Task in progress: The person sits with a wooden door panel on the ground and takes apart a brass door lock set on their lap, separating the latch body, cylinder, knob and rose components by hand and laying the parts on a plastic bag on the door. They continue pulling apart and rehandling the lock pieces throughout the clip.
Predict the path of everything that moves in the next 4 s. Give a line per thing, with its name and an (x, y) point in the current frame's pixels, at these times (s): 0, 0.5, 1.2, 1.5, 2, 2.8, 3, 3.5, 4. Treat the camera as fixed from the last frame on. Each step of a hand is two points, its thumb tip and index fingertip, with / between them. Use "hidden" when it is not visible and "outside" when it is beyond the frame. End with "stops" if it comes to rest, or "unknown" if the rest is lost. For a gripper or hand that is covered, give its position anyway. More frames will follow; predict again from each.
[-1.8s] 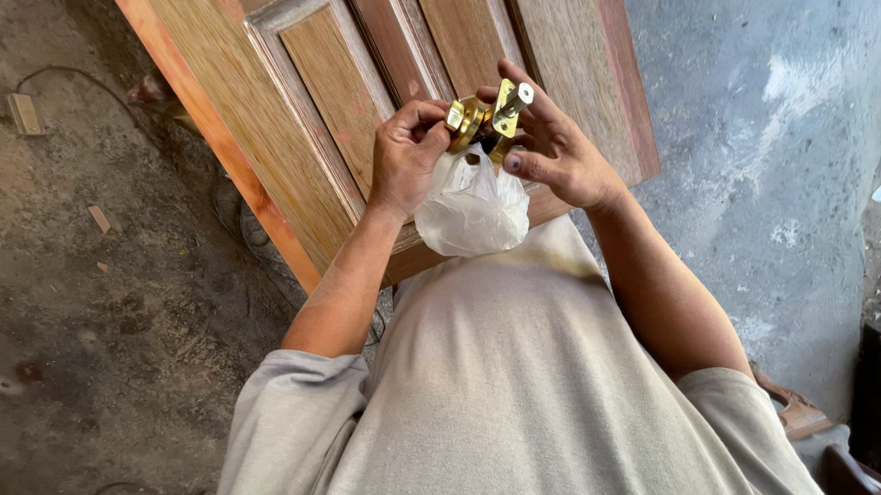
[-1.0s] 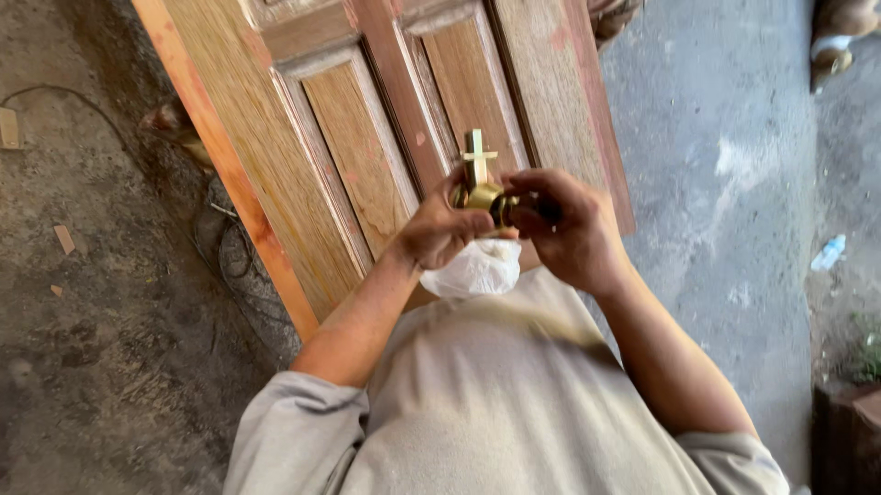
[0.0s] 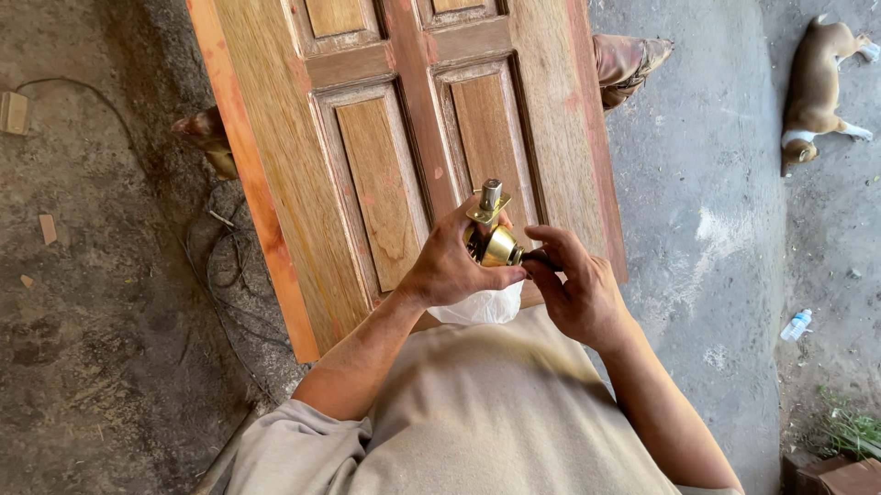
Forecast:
brass deadbolt latch with round thumb-turn plate: (486, 227) (486, 239) (484, 244) (486, 240) (486, 235) (482, 235) (479, 235) (490, 268) (497, 320)
tapered brass cylinder collar: (501, 247) (502, 259) (496, 267) (498, 262) (504, 258) (500, 255) (499, 256) (504, 293) (509, 346)
metal lock cylinder with key: (518, 256) (517, 268) (511, 277) (514, 271) (524, 270) (523, 270) (522, 271) (524, 306) (528, 360)
left hand: (523, 274)/(507, 226) (520, 284)/(504, 233) (516, 296)/(505, 245) (519, 286)/(508, 243) (522, 280)/(509, 236) (519, 270)/(499, 243) (520, 268)/(500, 243) (522, 318)/(516, 279) (525, 373)/(520, 336)
right hand: (532, 263)/(534, 228) (529, 282)/(538, 280) (523, 292)/(531, 295) (525, 285)/(532, 281) (511, 290)/(553, 297) (511, 290)/(542, 293) (509, 288)/(540, 290) (531, 333)/(549, 332) (536, 393)/(557, 392)

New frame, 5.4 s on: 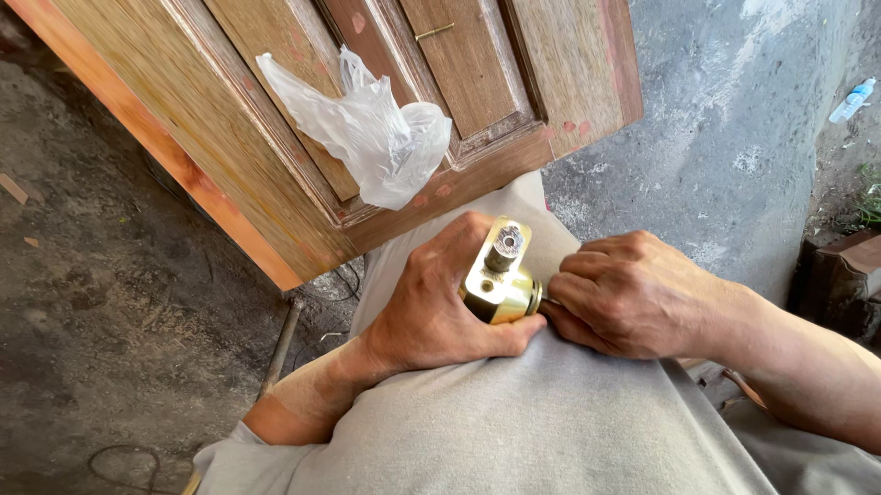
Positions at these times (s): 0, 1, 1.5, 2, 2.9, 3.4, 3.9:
brass deadbolt latch with round thumb-turn plate: (498, 272) (464, 272) (475, 267) (492, 290) (498, 297) (487, 274) (455, 235)
tapered brass cylinder collar: (513, 297) (492, 292) (502, 289) (516, 312) (518, 322) (509, 302) (479, 275)
metal lock cylinder with key: (535, 297) (518, 294) (525, 293) (534, 313) (540, 326) (535, 310) (511, 292)
left hand: (536, 327)/(512, 244) (519, 330)/(487, 250) (528, 325)/(501, 237) (533, 345)/(516, 260) (540, 357)/(526, 260) (531, 342)/(511, 259) (500, 317)/(485, 248)
right hand: (551, 319)/(580, 307) (534, 314)/(565, 301) (542, 319)/(570, 307) (543, 334)/(579, 322) (557, 349)/(581, 338) (547, 343)/(577, 329) (539, 335)/(565, 324)

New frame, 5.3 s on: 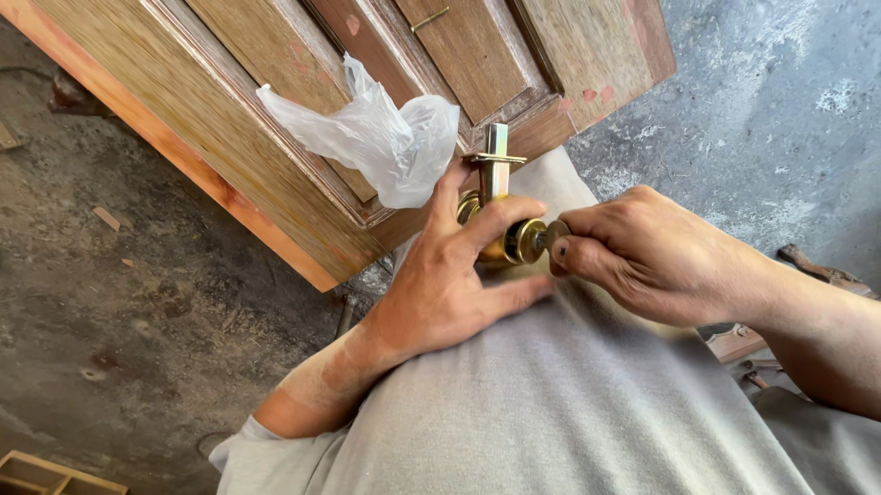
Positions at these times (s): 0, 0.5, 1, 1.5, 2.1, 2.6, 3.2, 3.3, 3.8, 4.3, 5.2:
brass deadbolt latch with round thumb-turn plate: (493, 193) (492, 170) (529, 145) (525, 136) (525, 118) (531, 114) (532, 87) (530, 93) (517, 88) (520, 95) (536, 85)
tapered brass cylinder collar: (507, 239) (505, 202) (566, 155) (557, 148) (560, 126) (547, 132) (548, 111) (546, 118) (530, 116) (536, 125) (541, 124)
metal lock cylinder with key: (533, 241) (535, 201) (592, 153) (580, 147) hidden hidden hidden hidden hidden hidden hidden
left hand: (547, 293)/(541, 207) (526, 237)/(513, 163) (506, 202)/(488, 110) (480, 164)/(489, 145) (467, 134)/(474, 127) (486, 127)/(483, 128) (484, 103)/(480, 88) (487, 101)/(480, 102) (474, 79)/(470, 90) (471, 71)/(472, 89) (477, 65)/(472, 78)
right hand: (556, 248)/(570, 264) (565, 195)/(567, 220) (570, 190)/(534, 122) (569, 177)/(534, 110) (532, 196)/(507, 82) (539, 166)/(511, 63) (533, 146)/(520, 42) (531, 151)/(516, 44) (521, 151)/(506, 44) (543, 152)/(514, 48) (565, 122)/(536, 43)

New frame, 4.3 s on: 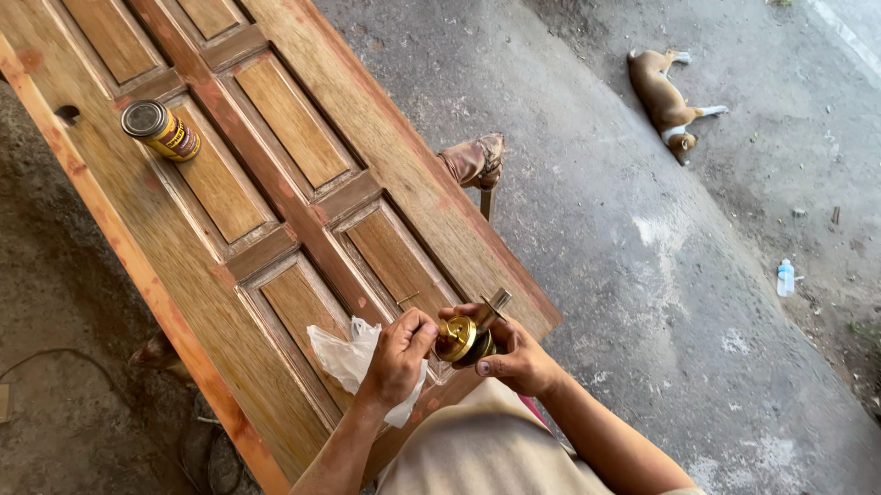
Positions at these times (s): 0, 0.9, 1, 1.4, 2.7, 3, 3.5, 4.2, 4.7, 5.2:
brass deadbolt latch with round thumb-turn plate: (465, 334) (473, 327) (475, 327) (461, 325) (471, 330) (466, 332) (459, 332) (452, 332) (428, 325) (440, 368)
tapered brass cylinder collar: (476, 349) (480, 349) (483, 348) hidden (479, 354) (473, 355) (469, 354) (457, 353) (431, 347) (417, 375)
left hand: (435, 323)/(437, 335) (436, 318)/(435, 327) (440, 322)/(441, 328) (432, 323)/(434, 325) (438, 328)/(437, 328) (436, 323)/(431, 340) (430, 326)/(428, 334) (432, 327)/(417, 347) (423, 319)/(412, 312) (460, 383)/(431, 356)
right hand: (482, 363)/(458, 309) (491, 345)/(470, 307) (493, 340)/(472, 304) (478, 344)/(453, 310) (478, 326)/(460, 314) (474, 324)/(456, 313) (473, 341)/(453, 314) (466, 352)/(444, 312) (432, 367)/(428, 322) (451, 345)/(445, 338)

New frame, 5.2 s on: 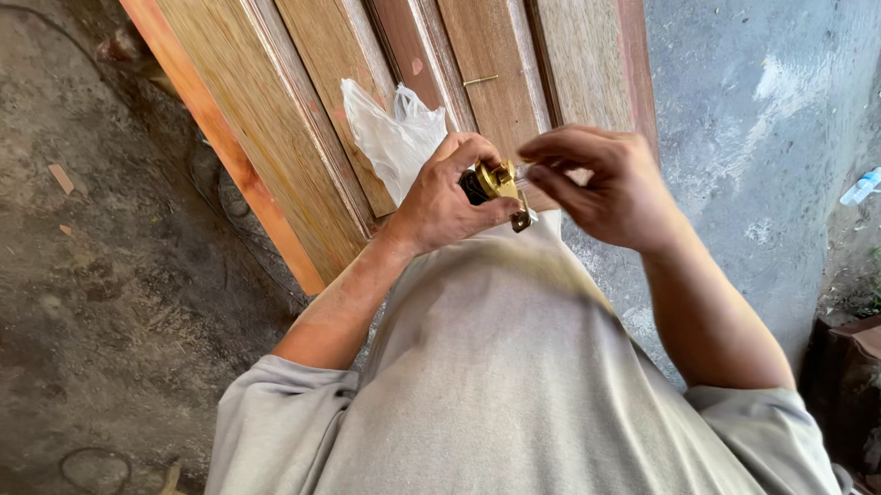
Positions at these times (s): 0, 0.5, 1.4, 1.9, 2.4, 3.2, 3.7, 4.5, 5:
brass deadbolt latch with round thumb-turn plate: (501, 187) (469, 217) (481, 216) (478, 221) (470, 228) (456, 215) (468, 147) (486, 134) (492, 136)
tapered brass cylinder collar: (471, 186) (447, 213) (464, 210) (463, 214) (453, 219) (434, 212) (451, 148) (461, 135) (465, 126)
left hand: (519, 211)/(496, 169) (505, 197)/(491, 177) (517, 188)/(494, 206) (517, 182)/(500, 210) (508, 204)/(482, 213) (483, 196)/(485, 198) (520, 131)/(515, 127) (523, 95)/(507, 106) (496, 153)/(496, 110)
right hand: (533, 168)/(527, 154) (492, 182)/(495, 170) (516, 184)/(506, 151) (512, 192)/(500, 152) (511, 194)/(498, 154) (482, 185)/(469, 148) (475, 112)/(472, 80) (476, 86)/(467, 50) (485, 115)/(472, 79)

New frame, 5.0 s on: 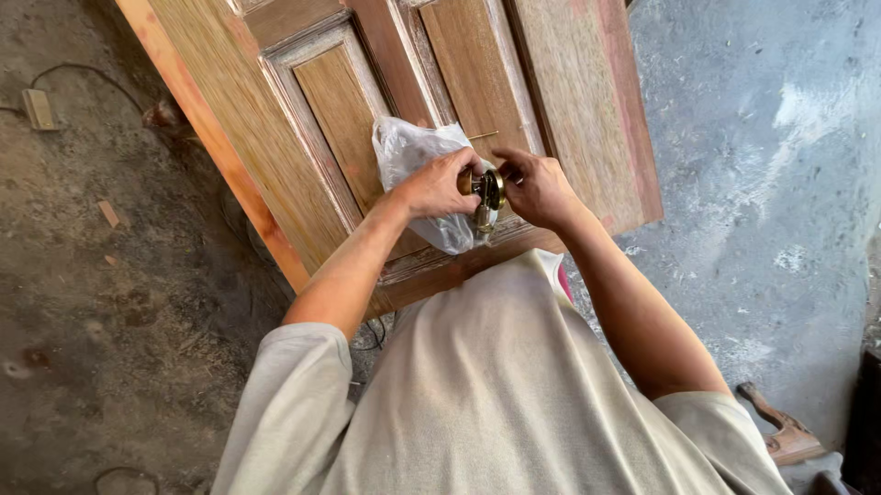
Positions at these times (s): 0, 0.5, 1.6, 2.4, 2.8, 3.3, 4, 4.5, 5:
tapered brass cylinder collar: (467, 182) (455, 192) (455, 193) (517, 176) (526, 165) (533, 160) stops
metal lock cylinder with key: hidden hidden (463, 196) (465, 179) (474, 204) (487, 235) (503, 255) (554, 262) (555, 249)
left hand: (497, 204)/(498, 163) (492, 217)/(497, 166) (483, 206)/(495, 161) (481, 181)/(484, 151) (473, 212)/(477, 142) (474, 198)/(498, 208) (506, 268)/(502, 239) (477, 214)/(470, 204) (496, 206)/(489, 159)
right hand: (486, 170)/(473, 137) (481, 180)/(470, 162) (481, 190)/(468, 144) (485, 197)/(488, 130) (498, 176)/(506, 134) (507, 238)/(517, 228) (511, 263)/(527, 233) (551, 275)/(552, 249) (552, 259)/(555, 238)

